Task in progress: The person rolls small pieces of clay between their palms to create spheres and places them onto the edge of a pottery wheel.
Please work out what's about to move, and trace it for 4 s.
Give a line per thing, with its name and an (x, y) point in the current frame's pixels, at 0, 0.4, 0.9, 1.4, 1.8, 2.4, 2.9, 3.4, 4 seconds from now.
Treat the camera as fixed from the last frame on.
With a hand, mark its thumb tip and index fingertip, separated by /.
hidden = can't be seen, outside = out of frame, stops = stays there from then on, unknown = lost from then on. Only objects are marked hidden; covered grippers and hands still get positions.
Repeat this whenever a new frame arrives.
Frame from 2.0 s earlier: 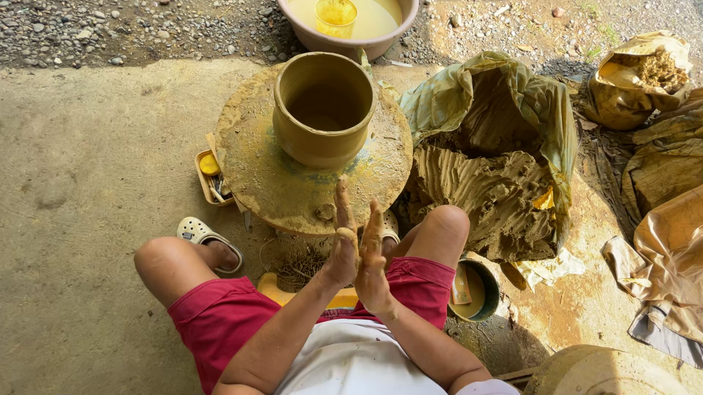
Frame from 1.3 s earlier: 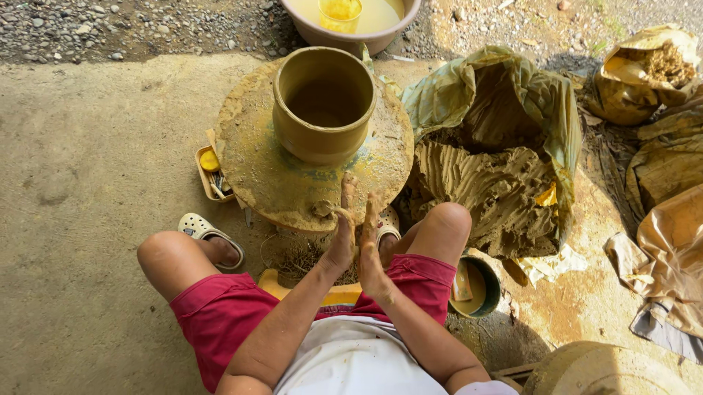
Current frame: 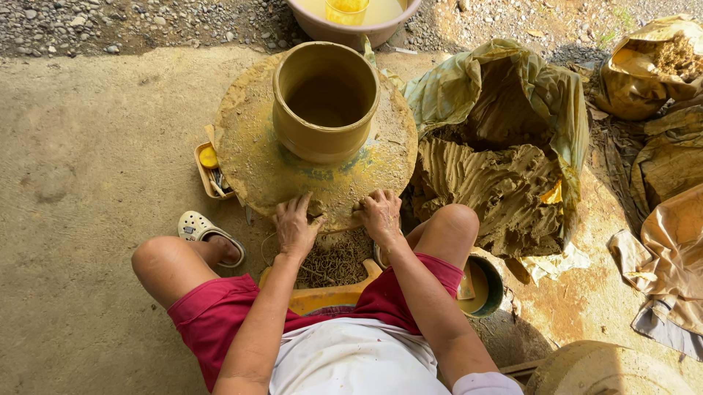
small clay ball: (315, 207) hidden hidden hidden hidden hidden hidden hidden (335, 215)
rough lump of clay: (360, 205) (361, 205) (330, 216) (338, 213) (336, 217) (338, 224) (341, 224) (344, 228) (375, 199)
left hand: (324, 222)/(310, 195) (318, 222)/(312, 205) (327, 217)/(313, 199) (342, 233)/(326, 198) (322, 219)/(322, 211) (333, 231)/(329, 214) (325, 228)/(329, 220) (331, 233)/(329, 223) (298, 223)/(302, 215)
right hand: (360, 212)/(362, 206) (369, 209)/(368, 201) (338, 223)/(333, 204) (343, 217)/(343, 199) (349, 215)/(345, 201) (347, 221)/(340, 215) (354, 220)/(347, 214) (357, 225)/(350, 218) (380, 196)/(378, 190)

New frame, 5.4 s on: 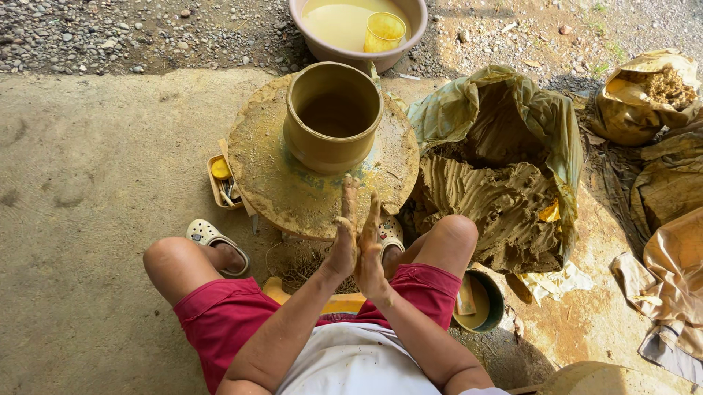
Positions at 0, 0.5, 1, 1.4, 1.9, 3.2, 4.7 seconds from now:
small clay ball: (358, 244) (376, 251) (370, 243) (346, 254) (330, 219) hidden (318, 217)
rough lump of clay: hidden (387, 203) (387, 203) (387, 203) (387, 205) (355, 224) (353, 231)
left hand: (343, 226)/(349, 186) (361, 236)/(360, 191) (359, 231)/(361, 185) (325, 234)/(349, 236) (335, 229)/(319, 199) (355, 237)/(351, 220) (355, 247)/(346, 219)
right hand: (389, 244)/(381, 200) (409, 245)/(404, 197) (397, 255)/(393, 206) (385, 190)/(397, 167) (381, 215)/(391, 192) (360, 228)/(359, 218) (360, 241)/(348, 230)

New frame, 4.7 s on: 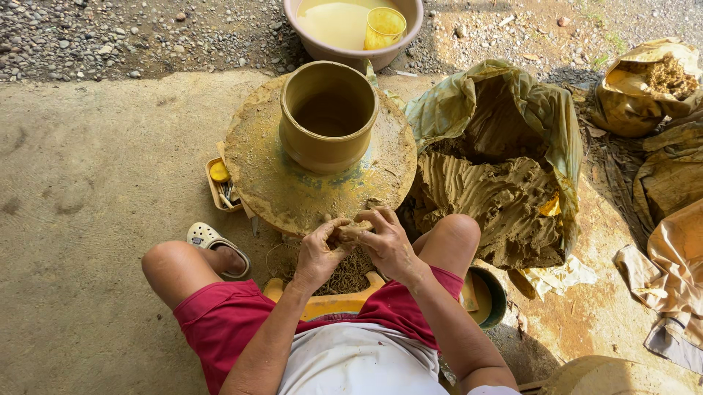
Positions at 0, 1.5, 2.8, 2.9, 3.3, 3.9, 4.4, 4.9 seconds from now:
rough lump of clay: (353, 230) (358, 232) (365, 210) (365, 210) (364, 208) (361, 209) (346, 223) (350, 229)
left hand: (355, 246)/(346, 218) (348, 236)/(346, 234) (303, 224)/(313, 216) (294, 220)/(310, 220) (313, 222)/(323, 220) (317, 232)/(332, 225) (344, 236)/(331, 221) (339, 237)/(338, 222)
right hand: (360, 240)/(347, 230) (363, 239)/(360, 230) (353, 253)/(357, 238) (352, 251)/(353, 240) (361, 212)/(368, 191) (359, 217)/(359, 202) (349, 230)/(345, 214) (356, 230)/(349, 221)

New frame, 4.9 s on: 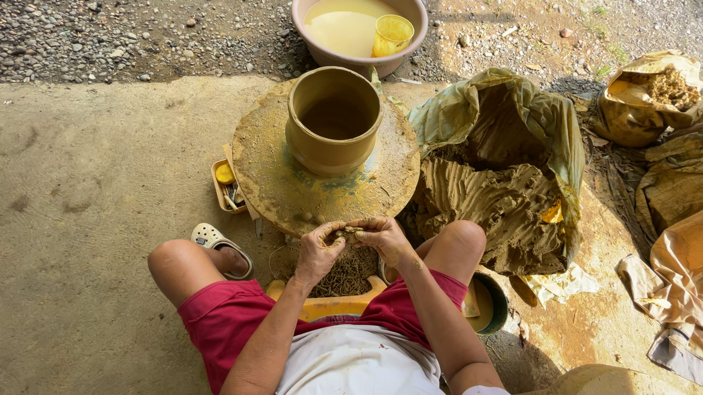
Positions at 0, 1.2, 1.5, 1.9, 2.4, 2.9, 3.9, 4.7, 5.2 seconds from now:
small clay ball: (338, 234) (354, 237) (357, 255) (371, 253) (365, 249) (368, 250) (314, 215) stops
left hand: (341, 239)/(341, 224) (351, 230)/(345, 196) (352, 236)/(350, 192) (357, 254)/(358, 196) (351, 244)/(352, 190) (351, 229)/(354, 189) (319, 228)/(299, 199) (342, 242)/(340, 228) (345, 244)/(337, 230)
right hand: (358, 233)/(352, 224) (377, 226)/(364, 201) (388, 246)/(377, 205) (414, 253)/(408, 197) (412, 269)/(409, 203) (393, 270)/(393, 211) (349, 234)/(344, 212) (351, 240)/(347, 233) (358, 235)/(354, 233)

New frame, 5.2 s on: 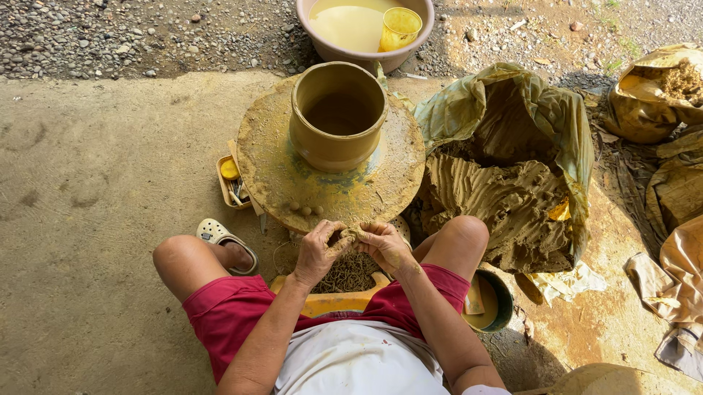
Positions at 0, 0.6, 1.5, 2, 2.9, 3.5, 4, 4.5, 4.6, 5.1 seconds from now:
small clay ball: (338, 237) (334, 239) (349, 241) (359, 242) (374, 245) (376, 253) (362, 254) (346, 236) (343, 233) (327, 216)
rough lump of clay: (356, 232) (367, 223) hidden hidden hidden hidden (365, 219) (365, 220) (367, 221) (361, 223)
left hand: (350, 241)/(342, 227) (326, 233)/(338, 239) (333, 225)/(352, 214) (343, 228)/(352, 199) (360, 234)/(363, 190) (363, 234)/(359, 192) (340, 223)/(367, 224) (337, 216)/(332, 192) (333, 216)/(331, 191) (340, 231)/(339, 217)
right hand: (363, 232)/(360, 230) (372, 221)/(367, 215) (336, 226)/(350, 193) (385, 240)/(375, 203) (405, 248)/(401, 197) (405, 252)/(406, 195) (382, 212)/(392, 176) (371, 229)/(370, 206) (369, 229)/(367, 208) (362, 226)/(362, 215)

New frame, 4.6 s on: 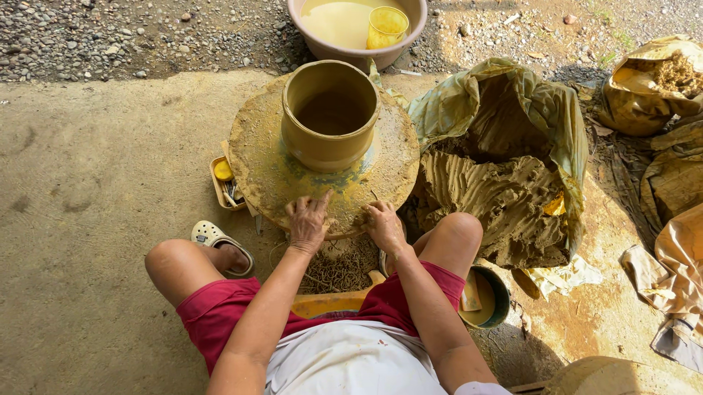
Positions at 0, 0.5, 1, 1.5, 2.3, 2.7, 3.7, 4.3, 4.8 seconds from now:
small clay ball: (339, 231) (323, 214) stops
small clay ball: hidden hidden hidden (346, 230) (316, 235) (328, 236) (366, 243) (377, 246) (355, 244)
left hand: (330, 214)/(328, 188) (336, 229)/(335, 215) (353, 232)/(353, 223) (357, 237)/(351, 220) (317, 222)/(330, 219) (330, 221)/(353, 205) (356, 236)/(357, 189) (363, 233)/(366, 191) (342, 229)/(353, 224)
right hand: (366, 226)/(364, 205) (359, 223)/(359, 212) (357, 234)/(354, 221) (363, 228)/(361, 218) (368, 206)/(371, 193) (347, 237)/(352, 196) (393, 255)/(390, 201) (396, 257)/(398, 203) (371, 200)/(380, 171)

